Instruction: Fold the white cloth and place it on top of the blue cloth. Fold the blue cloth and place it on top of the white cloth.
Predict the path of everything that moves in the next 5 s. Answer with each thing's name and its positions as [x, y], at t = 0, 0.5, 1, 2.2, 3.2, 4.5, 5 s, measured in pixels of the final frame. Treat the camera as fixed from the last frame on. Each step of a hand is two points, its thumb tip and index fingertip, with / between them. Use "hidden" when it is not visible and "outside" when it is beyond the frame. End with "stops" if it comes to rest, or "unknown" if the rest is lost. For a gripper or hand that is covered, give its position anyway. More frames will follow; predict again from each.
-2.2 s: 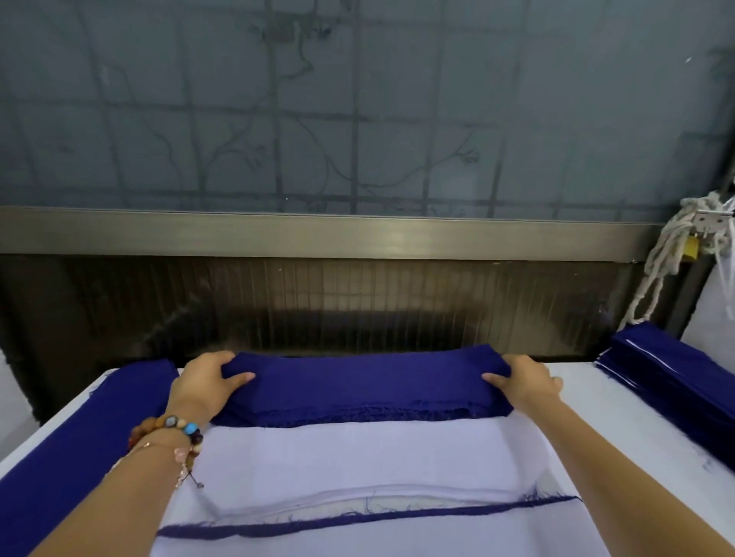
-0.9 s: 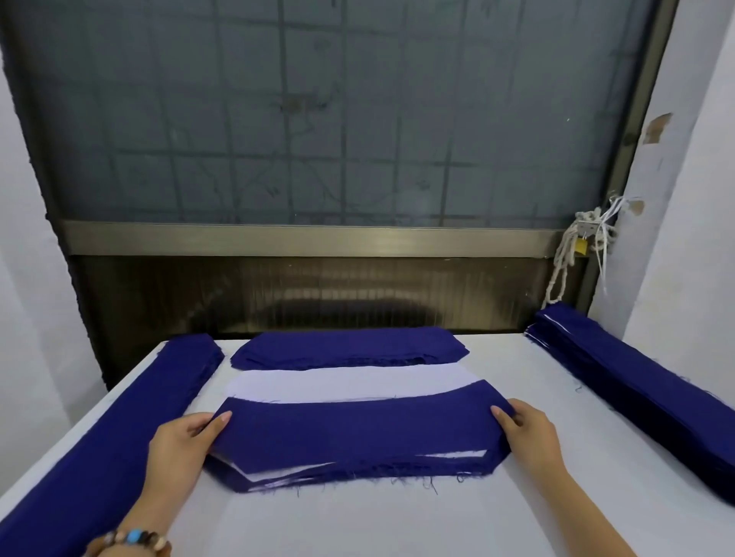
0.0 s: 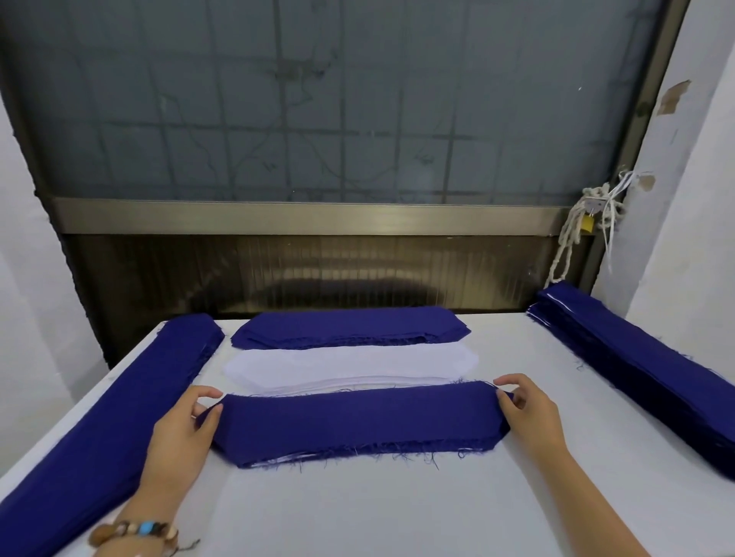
left hand: [218, 409]/[220, 400] [217, 416]/[223, 409] [211, 416]/[219, 411] [249, 400]/[270, 415] [354, 312]/[351, 307] [348, 320]/[352, 310] [284, 316]/[280, 310]
right hand: [501, 393]/[494, 388] [499, 394]/[490, 395] [504, 393]/[495, 395] [478, 381]/[462, 397] [361, 315]/[364, 308] [364, 317]/[368, 309] [433, 319]/[438, 312]

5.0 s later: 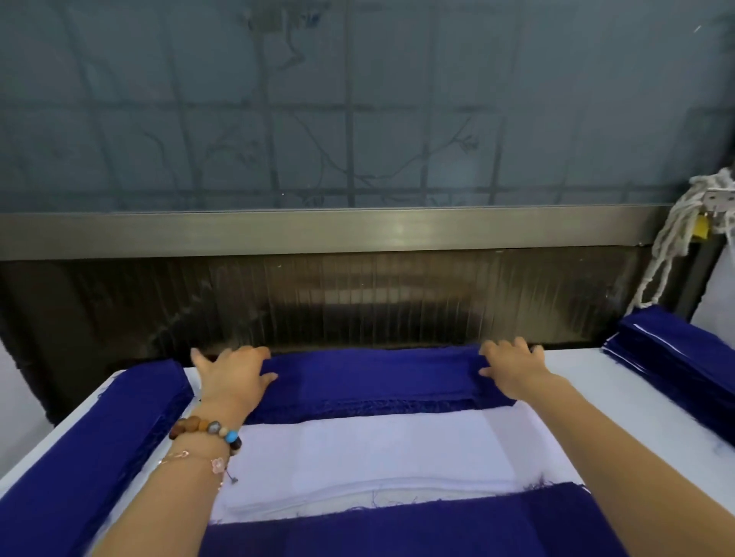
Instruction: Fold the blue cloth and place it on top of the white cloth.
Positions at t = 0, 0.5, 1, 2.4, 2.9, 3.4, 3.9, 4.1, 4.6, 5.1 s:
blue cloth piece: [373, 377] [367, 375] [366, 375] outside [389, 553] [386, 553] [388, 552] [390, 550] outside outside
left hand: [273, 366]/[269, 355] [241, 373]/[235, 395] [235, 359]/[236, 387] outside/[167, 542] outside/[151, 536] outside/[151, 547] outside/[169, 527] outside/[227, 519] outside/[238, 529] [311, 451]/[315, 431]
right hand: [480, 364]/[484, 352] [487, 360]/[498, 357] [486, 352]/[472, 342] [600, 539]/[587, 479] [603, 533]/[597, 479] [605, 537]/[596, 489] [594, 531]/[578, 474] [569, 547]/[533, 498] [563, 549]/[532, 504] [462, 448]/[448, 431]

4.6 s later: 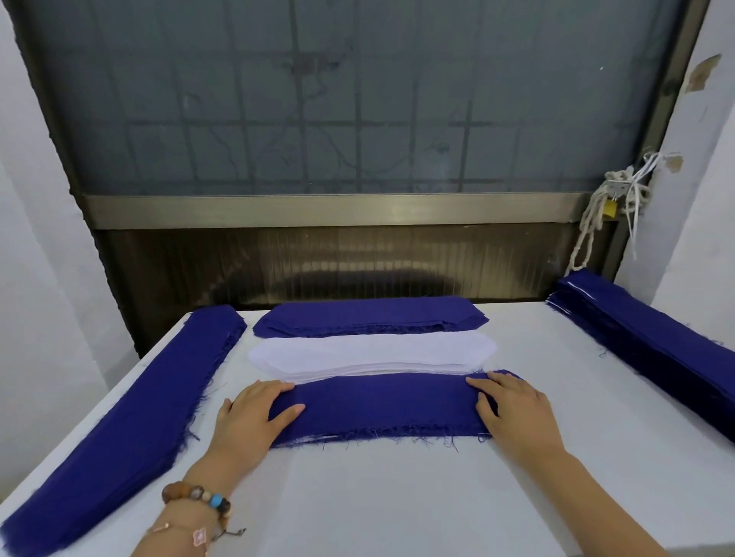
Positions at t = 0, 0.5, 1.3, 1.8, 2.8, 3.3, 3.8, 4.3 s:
white cloth piece: [372, 350] [372, 350] [377, 351] [378, 348] [374, 354] [374, 340] [383, 388] [385, 401]
left hand: [298, 399]/[293, 382] [335, 342]/[337, 333] [377, 337]/[372, 338] [376, 342]/[379, 321] [284, 341]/[272, 345] [266, 320]/[264, 325] [259, 371]/[251, 385] [250, 389]/[249, 381]
right hand: [483, 391]/[470, 374] [428, 343]/[421, 337] [388, 339]/[390, 336] [387, 340]/[382, 320] [475, 333]/[485, 333] [485, 319]/[492, 320] [507, 365]/[512, 374] [514, 374]/[512, 372]

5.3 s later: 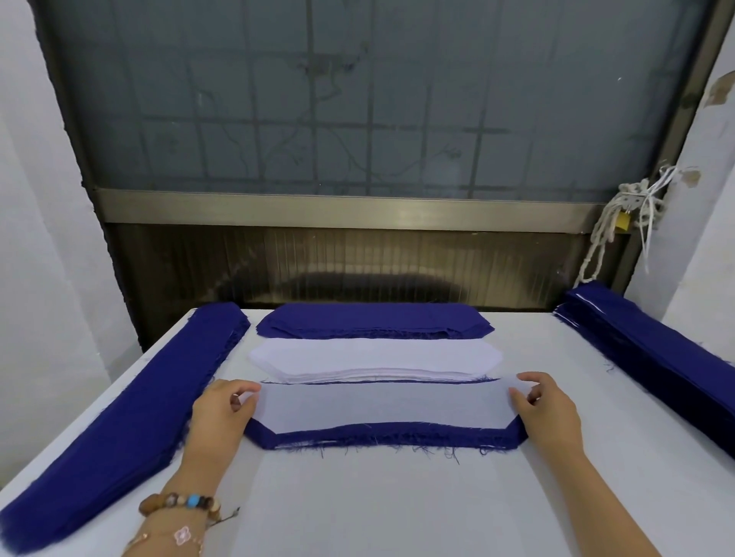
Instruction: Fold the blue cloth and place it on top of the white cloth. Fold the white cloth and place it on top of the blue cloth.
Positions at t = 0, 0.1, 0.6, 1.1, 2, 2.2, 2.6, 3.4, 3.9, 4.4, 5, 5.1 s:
left hand: [249, 398]/[257, 389] [250, 398]/[257, 389] [243, 401]/[256, 395] [257, 364]/[263, 369] [368, 342]/[365, 341] [372, 344]/[367, 347] [372, 344]/[370, 338] [371, 346]/[366, 334] [359, 343]/[358, 337] [284, 343]/[279, 341] [271, 322]/[269, 324] [270, 334]/[271, 337]
right hand: [516, 391]/[520, 380] [515, 393]/[522, 379] [530, 393]/[507, 394] [510, 365]/[501, 376] [409, 345]/[408, 338] [410, 349]/[407, 337] [406, 348]/[403, 336] [405, 349]/[399, 326] [447, 343]/[451, 335] [482, 346]/[494, 345] [507, 340]/[510, 339] [514, 349]/[515, 351]

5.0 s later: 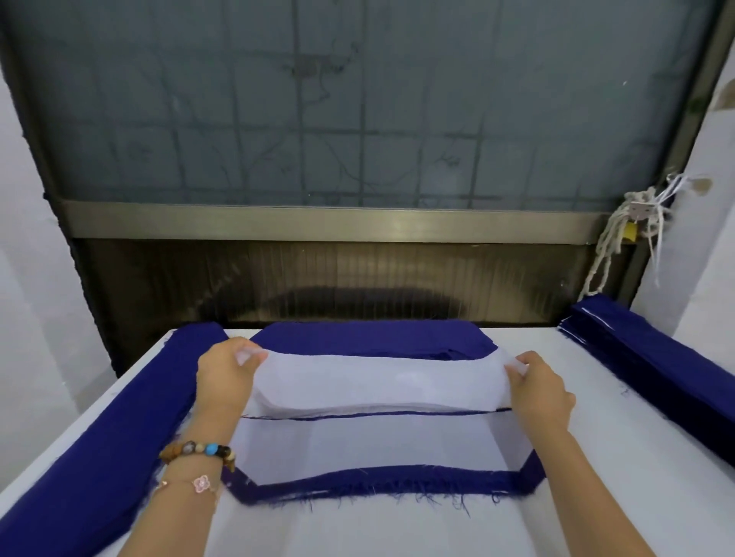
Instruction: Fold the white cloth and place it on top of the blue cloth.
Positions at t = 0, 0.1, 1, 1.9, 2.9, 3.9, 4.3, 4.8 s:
white cloth piece: [381, 384] [379, 390] [379, 438] stops
left hand: [254, 349]/[253, 351] [253, 363]/[254, 367] [233, 425]/[231, 411] [244, 430]/[267, 423] [262, 400]/[278, 422] [364, 327]/[360, 323] [371, 328]/[367, 326] [371, 329]/[370, 321]
right hand: [515, 364]/[518, 362] [523, 375]/[524, 376] [523, 416]/[530, 409] [515, 428]/[498, 425] [477, 387]/[473, 398] [383, 328]/[385, 322] stops

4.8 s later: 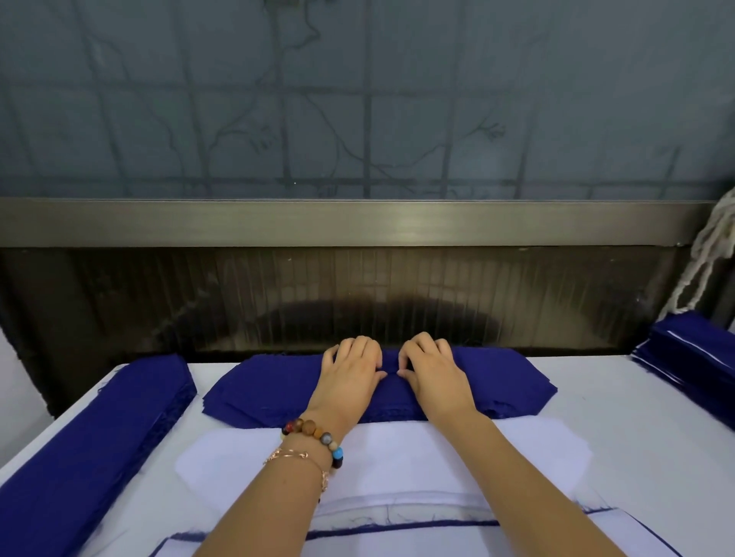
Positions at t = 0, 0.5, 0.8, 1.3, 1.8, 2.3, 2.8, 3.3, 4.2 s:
blue cloth piece: [387, 381] [388, 381] [384, 379] [384, 369] [395, 356] [407, 500] outside outside [429, 550]
left hand: [383, 365]/[382, 353] [376, 363]/[373, 349] [295, 359]/[293, 355] [239, 348]/[240, 349] [188, 328]/[192, 325] [164, 481]/[164, 486] [170, 519]/[167, 520] [156, 553]/[168, 518] outside/[205, 544]
right hand: [398, 363]/[399, 359] [408, 361]/[409, 350] [475, 357]/[475, 343] [528, 344]/[537, 348] [589, 333]/[600, 349] [641, 476]/[669, 494] [632, 531]/[649, 545] [645, 529]/[653, 528] [649, 546]/[620, 533]

